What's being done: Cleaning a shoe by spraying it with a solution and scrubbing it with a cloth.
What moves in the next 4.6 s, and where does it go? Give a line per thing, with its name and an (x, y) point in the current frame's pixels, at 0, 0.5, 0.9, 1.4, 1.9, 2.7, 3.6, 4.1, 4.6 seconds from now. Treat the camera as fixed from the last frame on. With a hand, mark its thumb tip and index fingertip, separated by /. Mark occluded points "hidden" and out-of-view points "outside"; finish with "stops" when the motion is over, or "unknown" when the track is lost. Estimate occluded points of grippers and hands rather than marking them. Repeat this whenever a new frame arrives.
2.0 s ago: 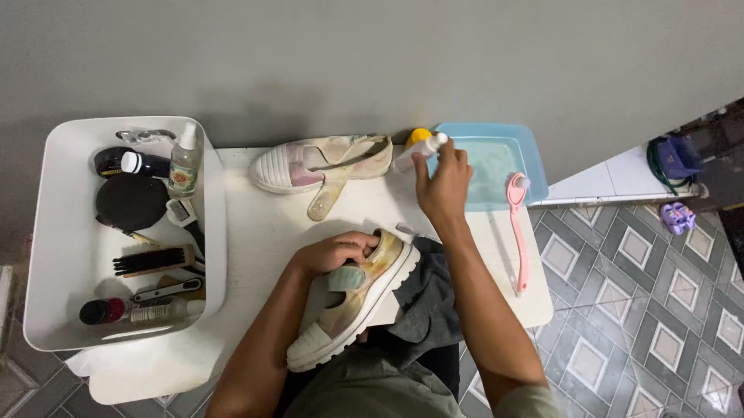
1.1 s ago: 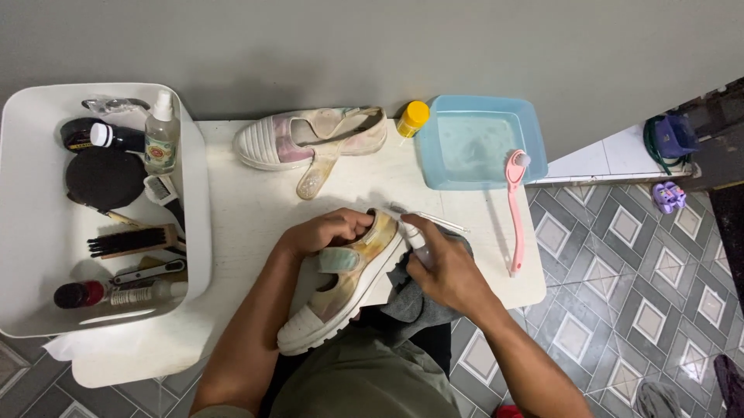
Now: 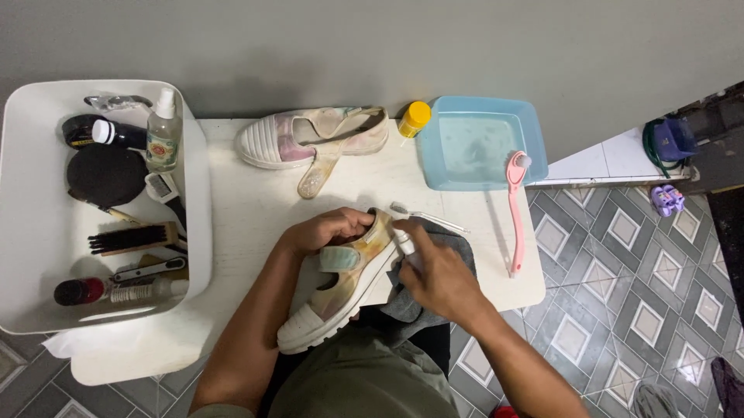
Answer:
small translucent spray bottle: (409, 250) (411, 240) (413, 238) (399, 260) (416, 238) (410, 161) (407, 168) stops
clear toothbrush: (430, 217) (430, 217) (430, 217) (430, 217) (430, 217) (430, 217) (430, 217) (423, 213) (400, 248)
left hand: (358, 229)/(388, 220) (351, 227)/(376, 218) (351, 229)/(375, 218) (361, 231)/(394, 221) (356, 232)/(378, 220) (352, 231)/(382, 219) (363, 256)/(391, 230) (367, 261)/(389, 241) (366, 269)/(389, 245)
right hand: (411, 275)/(392, 229) (414, 263)/(399, 222) (416, 262)/(400, 225) (400, 279)/(380, 243) (415, 257)/(397, 218) (397, 165)/(417, 143) (479, 205)/(508, 179) (433, 221)/(429, 213) (418, 266)/(410, 264)

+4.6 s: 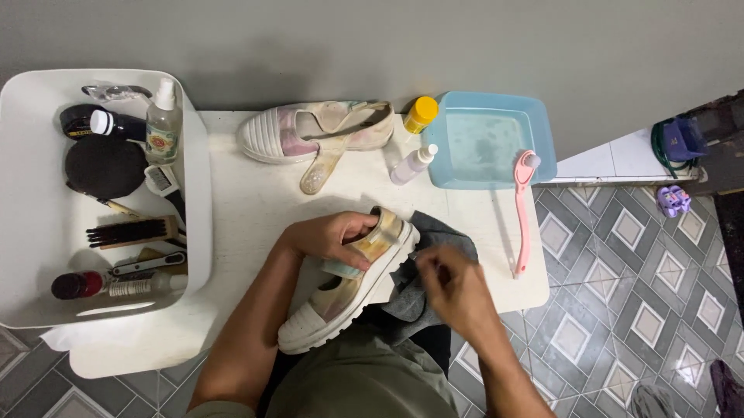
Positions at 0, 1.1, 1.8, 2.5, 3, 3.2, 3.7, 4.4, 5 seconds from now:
clear toothbrush: (405, 250) (386, 270) (384, 265) (401, 261) (403, 252) (395, 248) (407, 235) (405, 256) (405, 243)
left hand: (368, 268)/(392, 243) (371, 277)/(395, 232) (368, 281)/(391, 232) (364, 270)/(385, 233) (365, 275)/(384, 229) (366, 276)/(386, 230) (377, 248)/(392, 225) (371, 237)/(358, 250) (372, 232)/(357, 244)
right hand: (421, 266)/(413, 264) (399, 269)/(390, 269) (397, 272)/(387, 273) (417, 268)/(405, 268) (420, 268)/(408, 267) (416, 254)/(406, 255) (427, 244)/(422, 240) (422, 265)/(412, 265) (422, 248)/(415, 252)

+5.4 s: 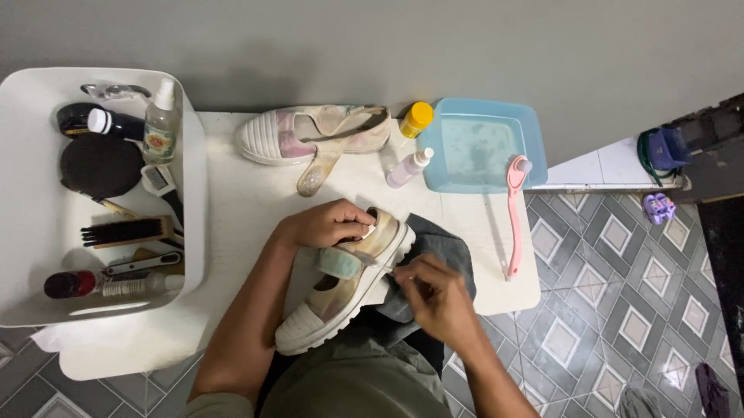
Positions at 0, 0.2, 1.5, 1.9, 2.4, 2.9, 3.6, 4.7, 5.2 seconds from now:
clear toothbrush: (381, 266) (402, 251) (386, 258) (398, 245) (389, 250) (385, 258) (386, 267) (377, 264) (390, 259)
left hand: (370, 233)/(350, 244) (370, 234)/(354, 246) (352, 250)/(382, 233) (347, 251)/(379, 225) (349, 256)/(379, 217) (353, 268)/(389, 220) (350, 258)/(379, 218) (346, 254)/(373, 214) (345, 254)/(374, 216)
right hand: (405, 276)/(397, 275) (420, 262)/(410, 263) (399, 269)/(393, 271) (413, 250)/(407, 253) (400, 262)/(394, 264) (393, 268)/(386, 269) (400, 272)/(394, 272) (392, 277)/(394, 284) (400, 271)/(394, 272)

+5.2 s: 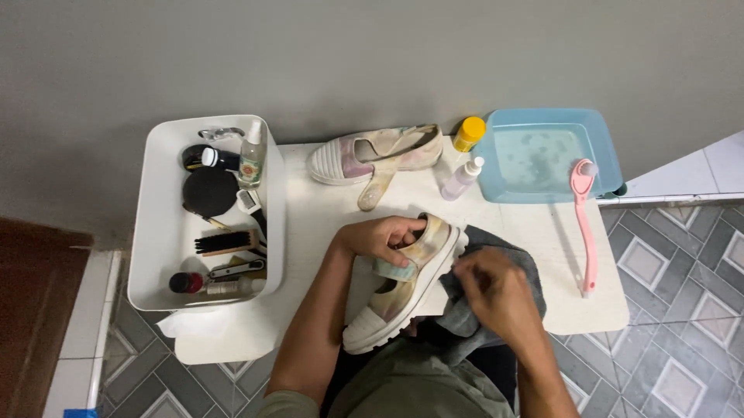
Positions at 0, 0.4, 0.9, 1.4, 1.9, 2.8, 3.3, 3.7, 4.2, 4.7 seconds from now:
clear toothbrush: (446, 261) (456, 255) (453, 262) (445, 276) (438, 278) (460, 250) (452, 261) (463, 254) (460, 242) (518, 162)
right hand: (456, 273)/(450, 273) (471, 268)/(468, 265) (467, 268)/(462, 269) (460, 278)/(454, 282) (459, 288)/(450, 291) (475, 258)/(471, 258) (464, 268)/(459, 269) (475, 264)/(470, 264) (470, 254)/(467, 252) (543, 181)/(534, 171)

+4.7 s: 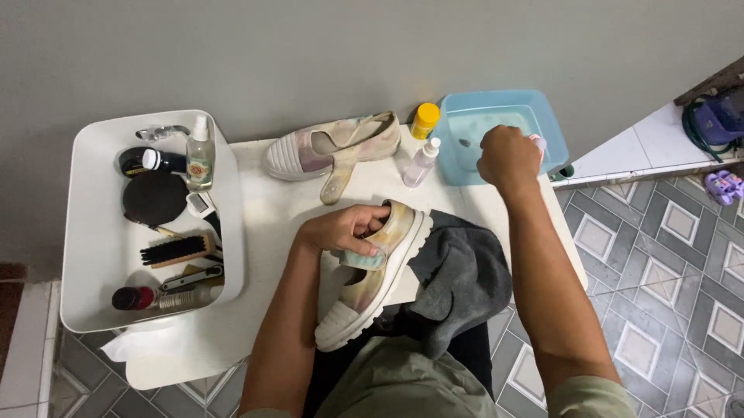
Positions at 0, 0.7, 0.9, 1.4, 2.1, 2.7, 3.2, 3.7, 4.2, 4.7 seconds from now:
clear toothbrush: (472, 144) (413, 242) (395, 251) (394, 249) (412, 227) (409, 236) (421, 230) (429, 218) (423, 221) (411, 227)
right hand: (497, 161)/(488, 152) (428, 248)/(415, 248) (417, 258)/(404, 260) (413, 257)/(406, 259) (426, 237)/(416, 238) (423, 245)/(412, 246) (436, 238)/(430, 238) (448, 229)/(440, 228) (438, 229)/(431, 229) (425, 238)/(415, 237)

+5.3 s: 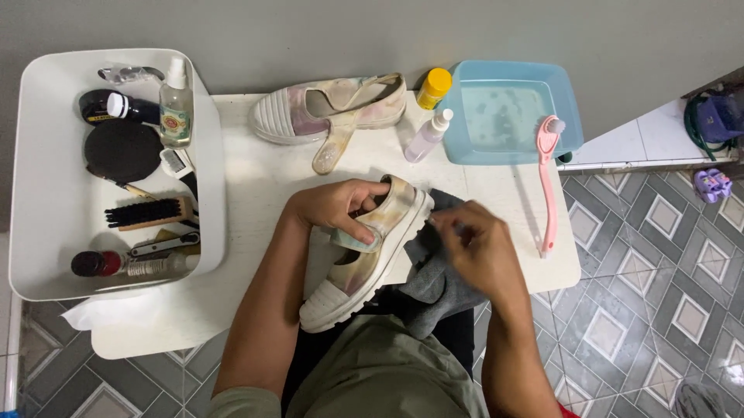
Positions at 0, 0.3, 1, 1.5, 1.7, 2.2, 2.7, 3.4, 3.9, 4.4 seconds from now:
clear toothbrush: (421, 212) (408, 240) (427, 205) (412, 210) (401, 227) (402, 238) (406, 232) (436, 201) (425, 214) (416, 221)
right hand: (440, 226)/(427, 224) (434, 243)/(420, 243) (442, 218)/(436, 218) (426, 223)/(417, 221) (417, 232)/(404, 233) (425, 245)/(411, 245) (428, 240)/(414, 242) (451, 215)/(445, 215) (441, 222)/(431, 218) (428, 232)/(416, 232)

